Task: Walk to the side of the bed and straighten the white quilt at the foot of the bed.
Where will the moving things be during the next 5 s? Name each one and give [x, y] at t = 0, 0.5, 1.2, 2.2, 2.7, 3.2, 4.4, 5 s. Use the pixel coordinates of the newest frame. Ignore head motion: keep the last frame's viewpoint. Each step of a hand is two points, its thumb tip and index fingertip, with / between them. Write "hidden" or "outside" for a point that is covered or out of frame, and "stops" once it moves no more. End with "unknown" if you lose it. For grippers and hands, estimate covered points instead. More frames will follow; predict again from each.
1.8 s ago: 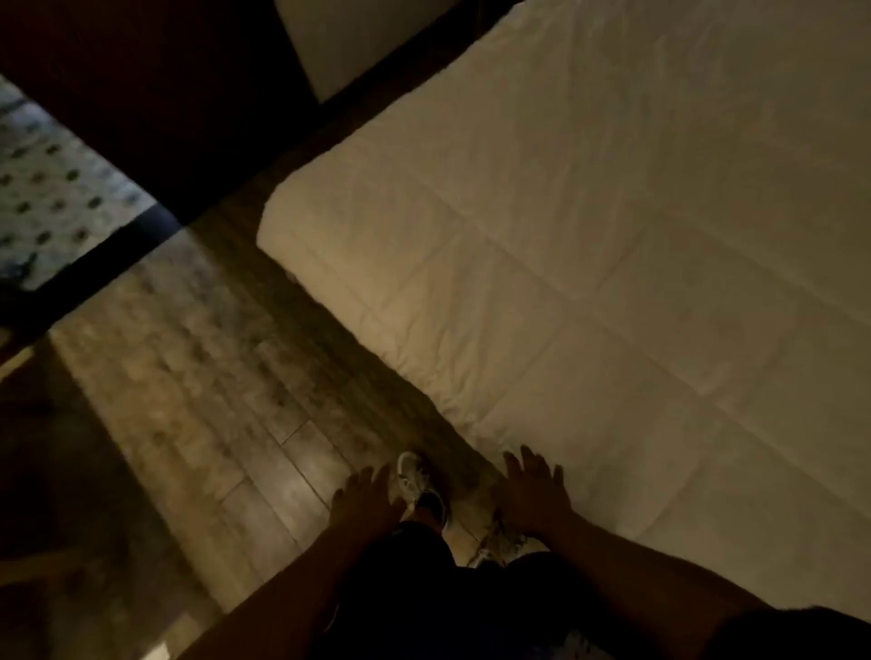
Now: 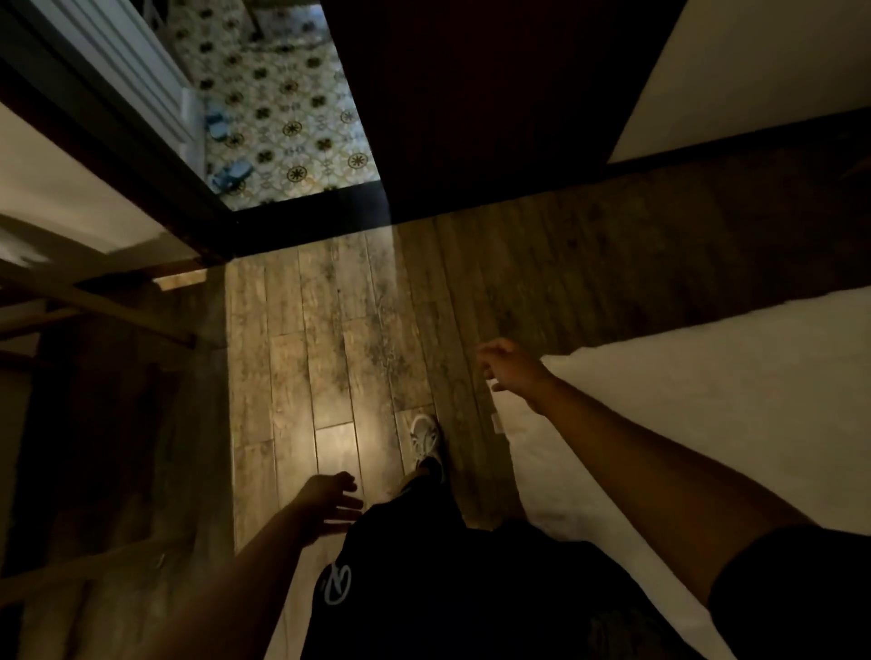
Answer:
white quilt: [721, 422] [721, 422] [721, 422] [721, 422] [721, 422] [721, 422] [721, 422] [713, 526]
left hand: [352, 479]/[356, 494] [431, 247]/[430, 264] [545, 151]/[534, 162] unknown
right hand: [481, 354]/[476, 354] [545, 365]/[544, 366] [670, 170]/[655, 182] unknown

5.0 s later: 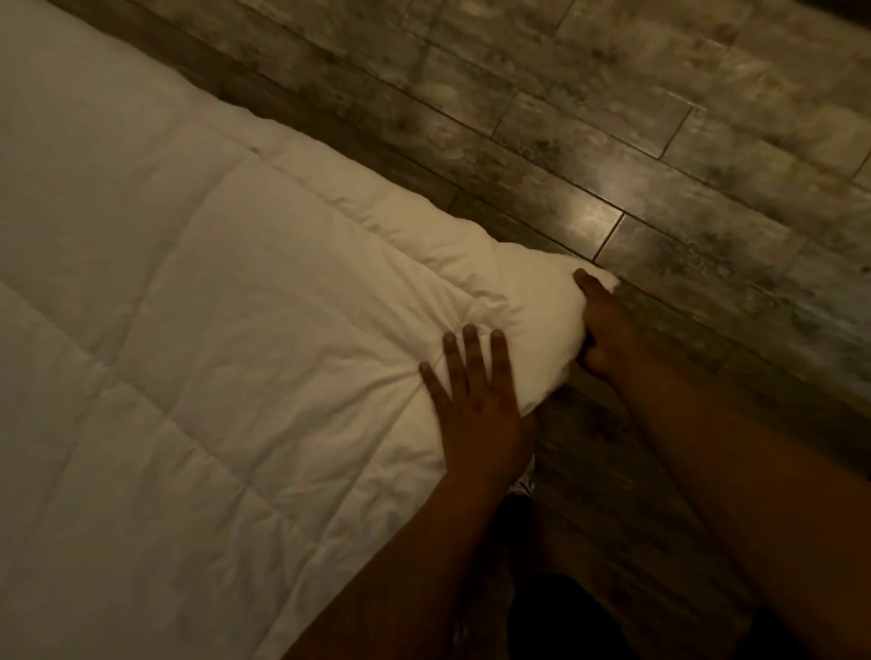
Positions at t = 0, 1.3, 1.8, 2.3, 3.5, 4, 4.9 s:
white quilt: [218, 340] [63, 511] [79, 623] [118, 618] [121, 484] [126, 473] [165, 564]
left hand: [539, 403]/[492, 337] [39, 634]/[48, 600] outside outside outside outside outside
right hand: [567, 267]/[566, 284] outside outside outside outside outside [192, 596]/[181, 542]

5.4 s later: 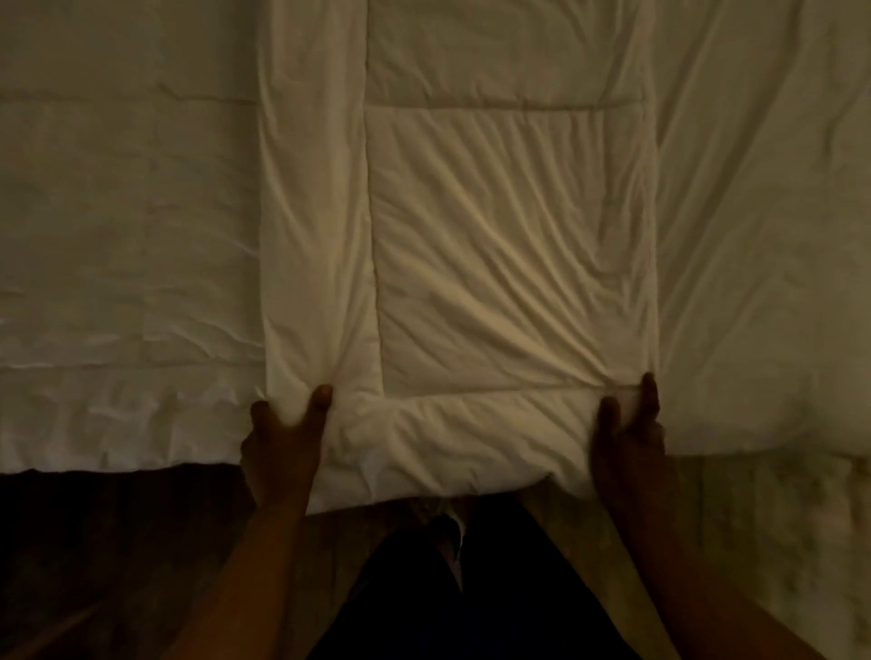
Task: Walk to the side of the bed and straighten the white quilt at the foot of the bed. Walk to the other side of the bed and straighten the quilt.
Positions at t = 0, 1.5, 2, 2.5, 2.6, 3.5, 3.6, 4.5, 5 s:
white quilt: [340, 231] [288, 185] stops
left hand: [331, 383]/[281, 402] [485, 572]/[475, 542] [734, 611]/[733, 624] outside outside outside outside outside outside
right hand: [611, 400]/[652, 377] [612, 607]/[611, 603] outside outside outside outside outside outside outside

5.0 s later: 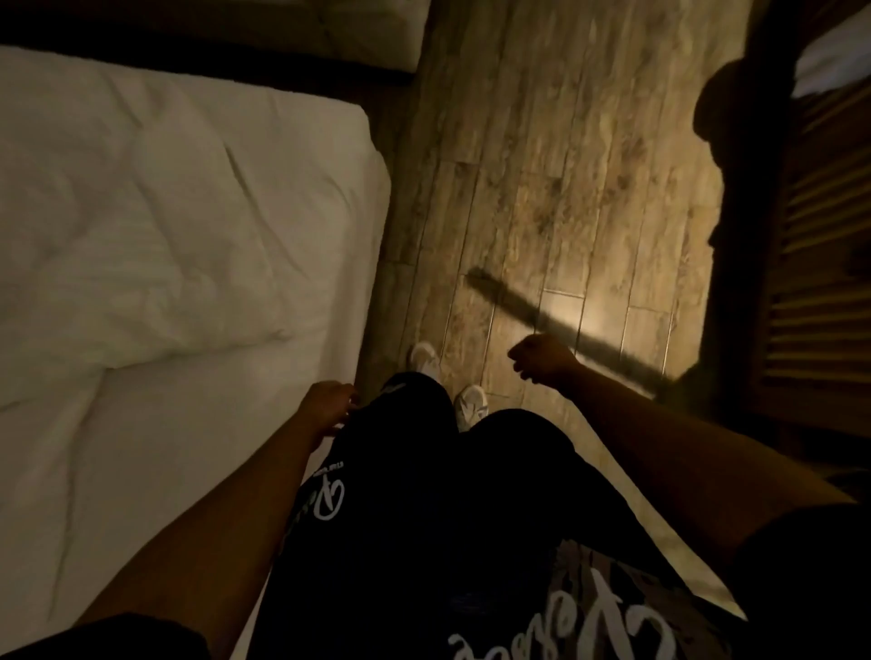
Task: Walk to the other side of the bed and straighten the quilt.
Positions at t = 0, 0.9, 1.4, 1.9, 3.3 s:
left hand: [357, 394]/[360, 402] [330, 50]/[338, 66] [327, 44]/[334, 44] [235, 5]/[249, 12] [171, 55]/[175, 54]
right hand: [514, 351]/[514, 360] [506, 49]/[509, 64] outside outside [29, 68]/[45, 73]

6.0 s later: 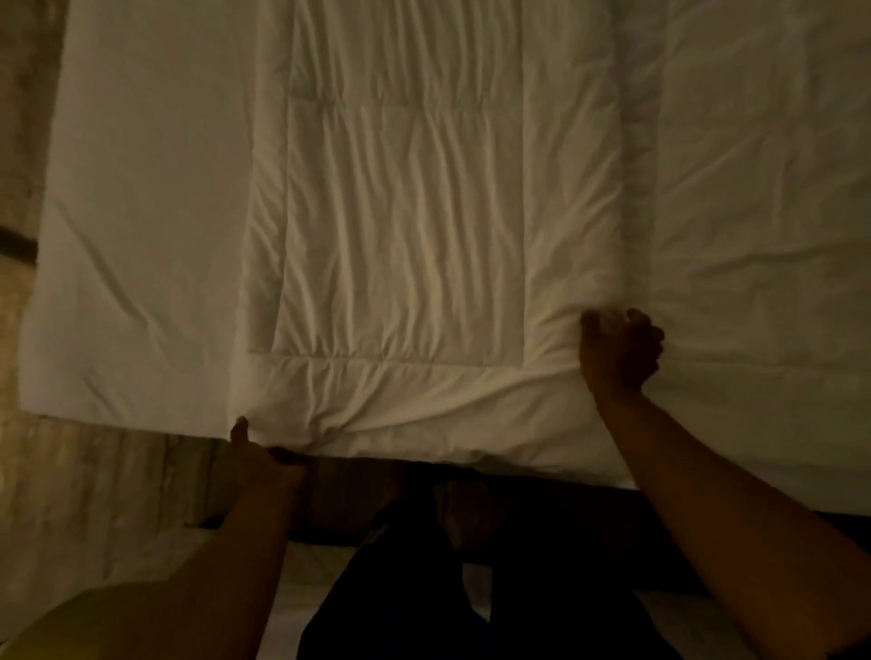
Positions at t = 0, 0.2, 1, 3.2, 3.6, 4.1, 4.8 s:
white quilt: [544, 218] [524, 213] [530, 197] outside outside outside [713, 144]
left hand: [265, 399]/[271, 402] [250, 396]/[258, 392] [258, 414]/[269, 395] outside outside outside [657, 156]/[621, 136]
right hand: [588, 317]/[624, 328] [585, 291]/[631, 317] [559, 361]/[597, 370] outside outside outside [632, 366]/[662, 312]

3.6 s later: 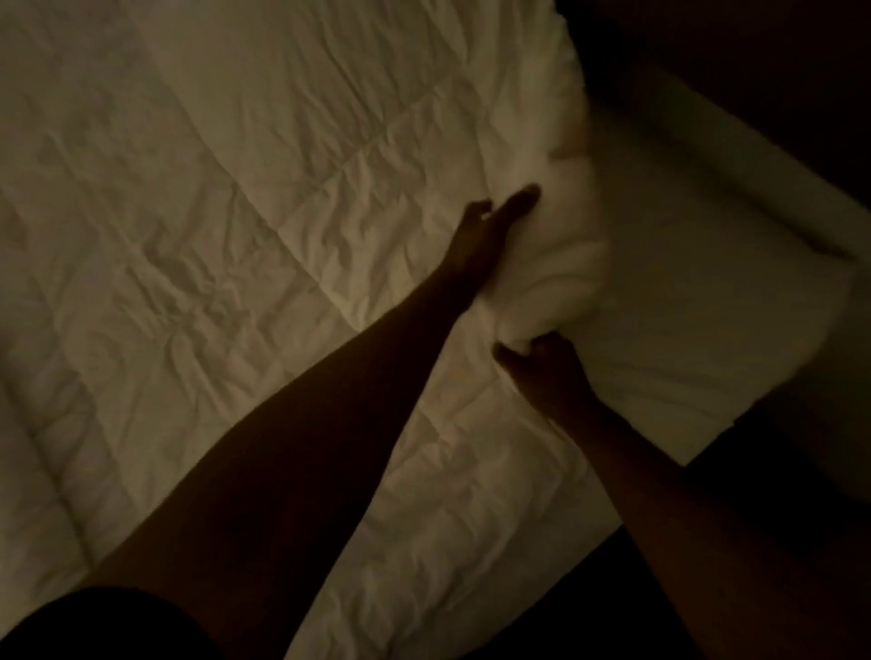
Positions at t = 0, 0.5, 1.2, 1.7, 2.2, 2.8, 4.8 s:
white quilt: [272, 231] [177, 285] outside outside outside outside outside
left hand: [545, 185]/[498, 209] [332, 273]/[316, 270] outside outside outside outside outside
right hand: [491, 340]/[505, 335] [433, 434]/[446, 401] outside outside outside outside outside

